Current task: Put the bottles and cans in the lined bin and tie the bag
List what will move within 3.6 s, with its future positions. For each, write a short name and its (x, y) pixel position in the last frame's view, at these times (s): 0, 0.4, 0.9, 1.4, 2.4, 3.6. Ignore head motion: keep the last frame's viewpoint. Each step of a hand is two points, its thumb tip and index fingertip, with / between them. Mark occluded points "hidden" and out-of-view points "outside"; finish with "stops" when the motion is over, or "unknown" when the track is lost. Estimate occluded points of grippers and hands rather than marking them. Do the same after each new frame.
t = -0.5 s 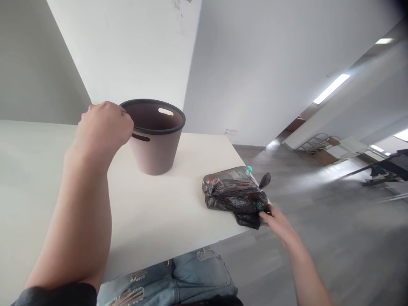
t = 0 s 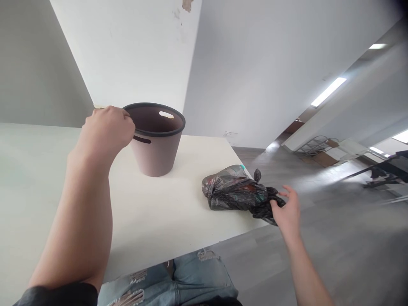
mauve plastic waste bin: (155, 141) (152, 150) stops
empty black bin liner: (268, 207) (249, 189) (186, 130) (153, 94) (173, 139) (157, 141)
left hand: (131, 125)/(135, 128) (126, 114)/(125, 99) (188, 130)/(187, 107) (111, 59)/(120, 90) (139, 130)/(151, 131) (116, 111)/(133, 117)

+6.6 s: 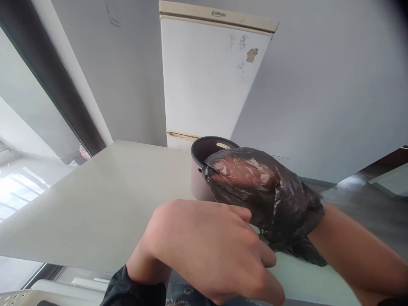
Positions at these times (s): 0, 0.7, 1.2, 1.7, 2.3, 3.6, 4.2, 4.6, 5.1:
mauve plastic waste bin: (205, 170) (205, 170) (205, 170) (205, 170) (205, 170) (212, 181) (208, 179) (211, 179) (213, 179)
empty black bin liner: (268, 196) (232, 180) (228, 176) (218, 166) (215, 172) (213, 175) (215, 172) (216, 170) (218, 166)
left hand: (240, 282)/(235, 293) (211, 199)/(237, 203) (201, 156)/(195, 170) (178, 149)/(184, 143) (177, 174)/(183, 171) (189, 166)/(189, 164) (193, 183)/(197, 171) (186, 180)/(195, 165) (192, 180)/(196, 167)

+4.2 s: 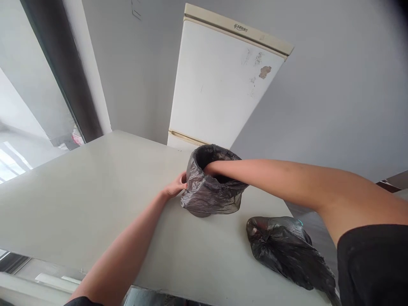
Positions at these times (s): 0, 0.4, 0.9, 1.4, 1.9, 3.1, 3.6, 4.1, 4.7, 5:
mauve plastic waste bin: (209, 184) (212, 184) (214, 184) (247, 180) (272, 178) stops
empty black bin liner: (216, 177) (219, 175) (222, 171) (253, 166) (283, 174) stops
black bag of bottles and cans: (288, 251) (288, 251) (288, 251) (288, 251) (288, 251) (230, 182) (244, 183) (244, 183) (238, 184) (240, 184)
clear bottle with teal cap: hidden hidden hidden hidden (300, 226) (224, 180) stops
left hand: (192, 186)/(196, 174) (185, 181)/(195, 168) (191, 183)/(196, 169) (182, 165)/(191, 164) (192, 176)/(179, 182) (204, 197)/(206, 189) (204, 183)/(201, 183) (195, 177)/(193, 177) (189, 171)/(188, 178) (197, 174)/(194, 178)

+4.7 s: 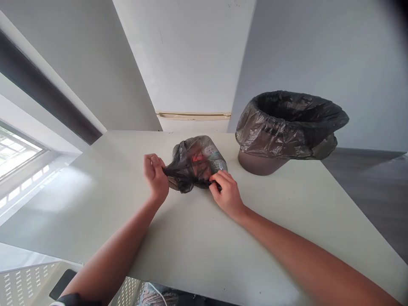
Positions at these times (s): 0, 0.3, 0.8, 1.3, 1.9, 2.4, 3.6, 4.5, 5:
black bag of bottles and cans: (194, 163) (194, 162) (196, 164) (202, 167) (198, 168) (188, 181) (177, 189) (189, 186) (188, 187)
left hand: (156, 157)/(161, 165) (168, 158)/(171, 162) (165, 155)/(168, 162) (177, 162)/(179, 164) (161, 158)/(164, 162) (152, 149)/(155, 154) (161, 152)/(164, 146) (177, 165)/(178, 165) unknown
right hand: (214, 183)/(210, 186) (219, 184)/(215, 189) (212, 193)/(205, 195) (220, 175)/(217, 176) (207, 190)/(199, 193) (205, 210)/(209, 217) (196, 230)/(187, 236) (197, 203)/(192, 198) (200, 200)/(187, 192)

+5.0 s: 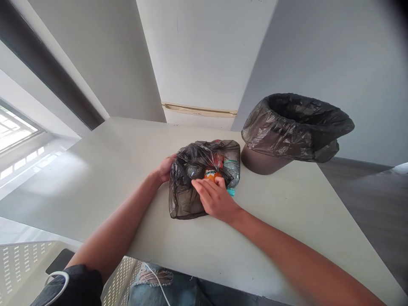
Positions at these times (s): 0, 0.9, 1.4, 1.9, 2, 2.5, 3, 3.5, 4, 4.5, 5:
black bag of bottles and cans: (201, 174) (208, 174) (209, 170) (216, 168) (220, 166) (217, 169) (207, 173) stops
clear bottle with teal cap: (194, 173) (197, 179) (190, 188) (61, 173) (67, 170) (81, 165) (79, 160) stops
clear bottle with teal cap: (232, 173) (232, 173) (232, 173) (232, 173) (232, 173) (232, 173) (232, 173) (235, 169) (238, 167) (240, 165) (240, 169)
right hand: (203, 192)/(190, 183) (204, 189)/(190, 183) (210, 203)/(203, 199) (68, 151)/(63, 145) (57, 150)/(54, 145) (77, 179)/(79, 156) (101, 222)/(109, 213) (227, 185)/(225, 180) (245, 187)/(236, 191) (249, 182)/(257, 193) (245, 185)/(252, 177)

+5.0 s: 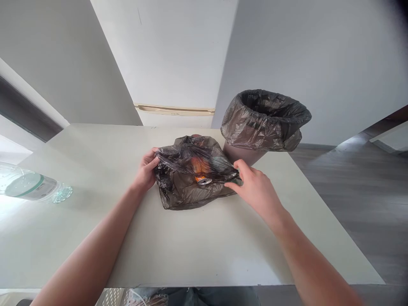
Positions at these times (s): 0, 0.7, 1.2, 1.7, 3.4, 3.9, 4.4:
clear bottle with teal cap: (223, 167) (219, 165) (215, 166) (228, 175) (70, 167) (82, 158) (67, 143)
left hand: (161, 157)/(161, 155) (149, 154)/(155, 147) (137, 151)/(159, 147) (143, 153)/(160, 144) unknown
right hand: (229, 181)/(235, 172) (227, 181)/(224, 180) (223, 184)/(230, 192) (236, 187)/(241, 185) (61, 151)/(74, 143) (81, 172)/(90, 154) (69, 165)/(85, 147)

